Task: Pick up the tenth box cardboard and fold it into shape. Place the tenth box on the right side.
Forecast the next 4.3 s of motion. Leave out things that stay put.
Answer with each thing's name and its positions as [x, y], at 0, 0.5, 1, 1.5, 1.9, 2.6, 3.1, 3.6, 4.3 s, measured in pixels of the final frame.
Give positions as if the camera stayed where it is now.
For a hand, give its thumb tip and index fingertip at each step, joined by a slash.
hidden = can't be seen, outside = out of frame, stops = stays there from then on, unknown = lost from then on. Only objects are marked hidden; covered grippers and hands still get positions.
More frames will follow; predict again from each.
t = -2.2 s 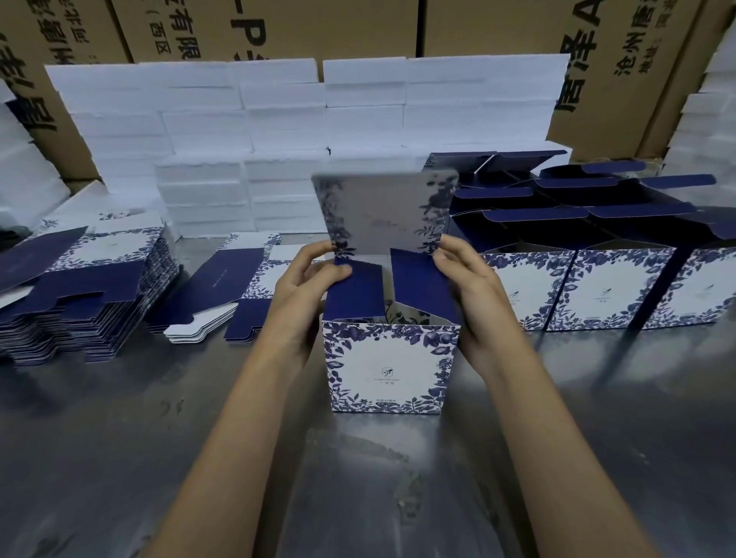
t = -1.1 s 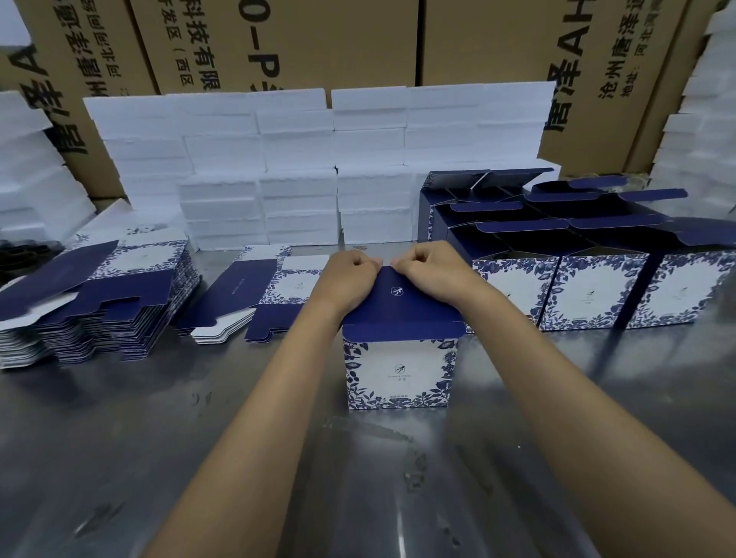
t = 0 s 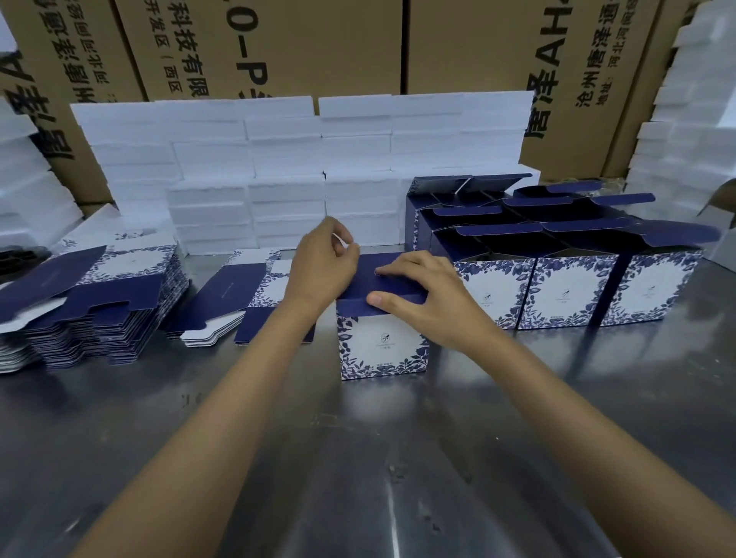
navy and white floral box: [382, 322] [381, 322] [381, 320] [382, 318] [371, 297] [561, 92] [561, 162] [565, 148] [552, 155]
left hand: [352, 244]/[349, 243] [374, 303]/[373, 291] [369, 301]/[371, 287] [356, 308]/[362, 287] [348, 287]/[324, 253] [544, 98]/[521, 53] [556, 163]/[537, 144] [532, 150]/[545, 140] [305, 264]/[312, 255]
right hand: [372, 297]/[378, 274] [382, 307]/[378, 287] [396, 306]/[389, 288] [412, 303]/[405, 284] [399, 289]/[408, 251] [603, 62]/[605, 63] [587, 147]/[598, 145] [569, 144]/[576, 132] [330, 271]/[336, 272]

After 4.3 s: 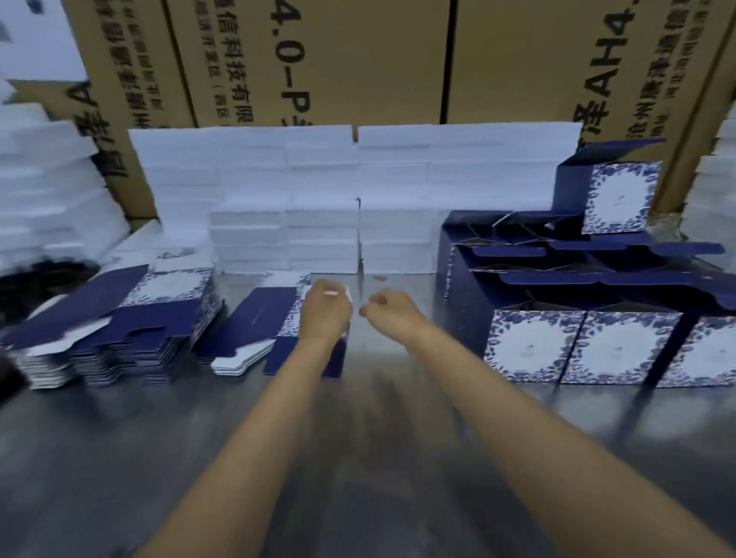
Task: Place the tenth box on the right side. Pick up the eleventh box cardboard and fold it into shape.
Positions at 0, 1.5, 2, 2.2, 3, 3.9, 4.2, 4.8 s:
navy and white floral box: [285, 315] [355, 301] [362, 302] [354, 292] [368, 324] [367, 326] [386, 315] [393, 326]
left hand: [337, 300]/[345, 290] [294, 321]/[301, 315] [290, 304]/[320, 305] [296, 297]/[328, 302] [322, 322]/[318, 310] [295, 307]/[308, 313] [349, 347]/[341, 296] [374, 343]/[368, 298]
right hand: [363, 309]/[367, 308] [425, 326]/[410, 330] [414, 346]/[426, 316] [412, 343]/[409, 320] [421, 340]/[410, 327] [425, 330]/[413, 325] [443, 317]/[426, 314] [399, 353]/[411, 312]

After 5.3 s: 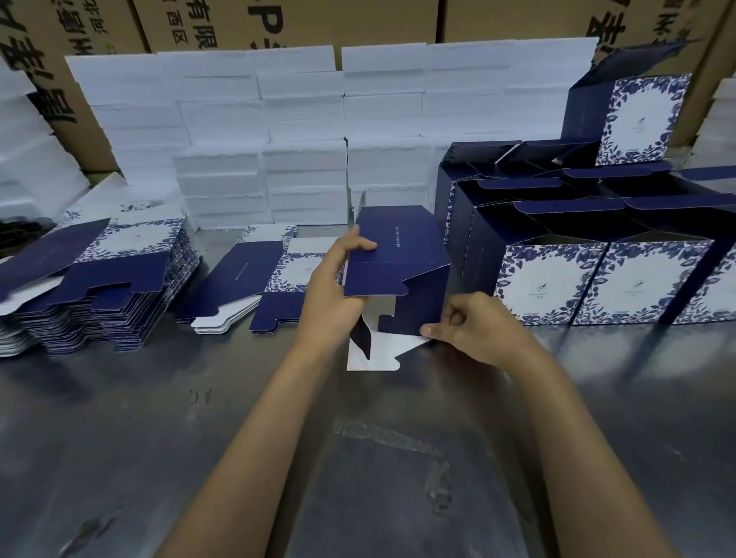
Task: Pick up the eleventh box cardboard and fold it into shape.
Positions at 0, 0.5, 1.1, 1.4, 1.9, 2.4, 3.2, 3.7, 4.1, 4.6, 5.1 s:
navy and white floral box: [394, 276] [397, 275] [395, 278] [395, 276] [404, 276] [402, 278] [402, 277] [369, 232] [391, 259] [395, 264] [398, 271]
left hand: [373, 288]/[377, 248] [377, 284]/[383, 247] [377, 286]/[379, 249] [377, 284]/[381, 248] [406, 308]/[402, 244] [401, 273]/[401, 255] [386, 271]/[390, 251] [316, 239]/[309, 222] [374, 312]/[379, 322] [306, 270]/[311, 283] [387, 280]/[384, 247]
right hand: [420, 330]/[448, 334] [425, 316]/[453, 327] [425, 284]/[457, 307] [422, 257]/[432, 246] [416, 277]/[420, 247] [406, 270]/[406, 257] [425, 270]/[415, 252] [441, 252]/[433, 245] [410, 270]/[419, 231] [405, 278]/[415, 237] [407, 291]/[408, 252]

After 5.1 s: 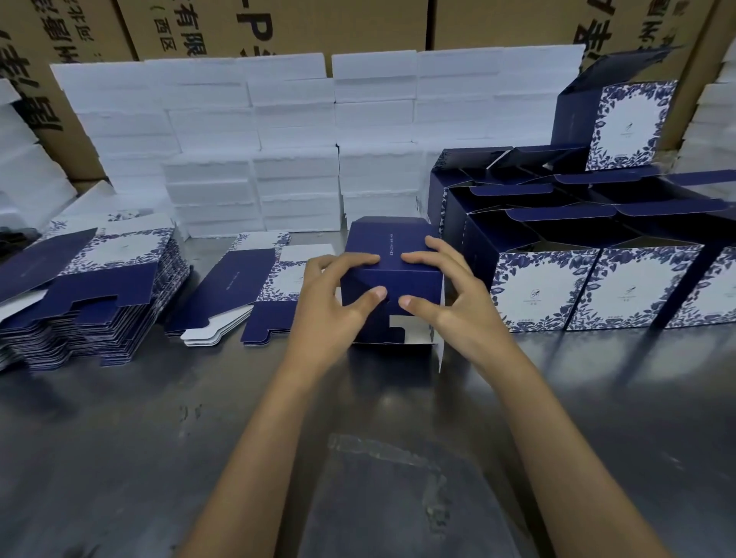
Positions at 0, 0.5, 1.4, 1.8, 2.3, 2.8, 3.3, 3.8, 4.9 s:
navy and white floral box: [391, 281] [392, 289] [396, 286] [392, 281] [388, 278] [395, 280] [401, 281] [392, 270] [398, 300]
left hand: [381, 289]/[377, 256] [388, 285]/[391, 268] [360, 286]/[384, 286] [409, 332]/[389, 293] [391, 307]/[364, 258] [373, 316]/[354, 246] [379, 292]/[365, 239] [375, 259]/[342, 249] [354, 253]/[337, 287]
right hand: [401, 300]/[401, 261] [401, 287]/[401, 271] [427, 290]/[431, 244] [433, 296]/[425, 246] [395, 326]/[406, 276] [398, 299]/[416, 278] [400, 289]/[414, 279] [429, 272]/[414, 278] [413, 277]/[420, 250]

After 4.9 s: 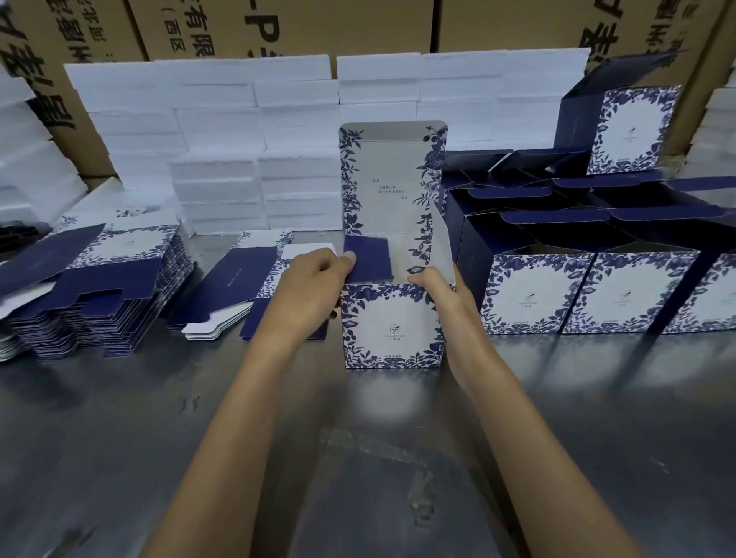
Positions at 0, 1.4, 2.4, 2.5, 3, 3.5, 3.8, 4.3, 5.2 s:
navy and white floral box: [392, 299] [398, 302] [389, 313] [390, 313] [386, 317] [389, 321] [393, 320] [389, 329] [398, 334]
left hand: [351, 253]/[333, 285] [363, 232]/[346, 253] [350, 261]/[350, 242] [351, 261]/[349, 242] [347, 266]/[349, 245] [350, 269]/[353, 247] [351, 262]/[332, 225] [331, 258]/[349, 250] [378, 248]/[380, 255]
right hand: [407, 278]/[416, 250] [421, 280]/[422, 252] [415, 270]/[463, 281] [419, 266]/[460, 275] [421, 262]/[455, 274] [418, 250]/[451, 263] [428, 239]/[428, 234] [431, 250]/[428, 256] [392, 245]/[396, 262]

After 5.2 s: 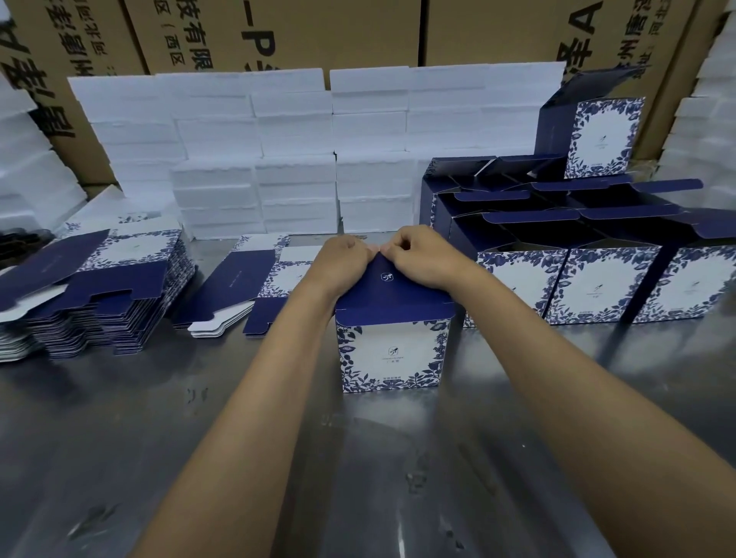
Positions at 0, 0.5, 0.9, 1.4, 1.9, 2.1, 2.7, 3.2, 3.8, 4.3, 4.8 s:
navy and white floral box: [392, 327] [394, 329] [395, 327] [403, 333] [403, 326] [403, 326] [409, 318] [477, 112] [538, 88] [532, 133] [535, 124]
left hand: [372, 248]/[374, 254] [344, 257]/[352, 263] [341, 235]/[351, 237] [393, 292]/[382, 281] [391, 312]/[392, 293] [388, 304]/[391, 290] [374, 306]/[375, 278] [424, 115]/[419, 72] [512, 75]/[506, 58] [505, 151]/[493, 111] [443, 169]/[451, 149]
right hand: [385, 245]/[389, 261] [410, 252]/[407, 254] [399, 232]/[405, 238] [406, 302]/[393, 278] [407, 307]/[402, 290] [406, 305]/[403, 290] [437, 299]/[439, 273] [509, 94]/[522, 58] [560, 71]/[573, 53] [534, 149]/[553, 143] [458, 160]/[441, 154]

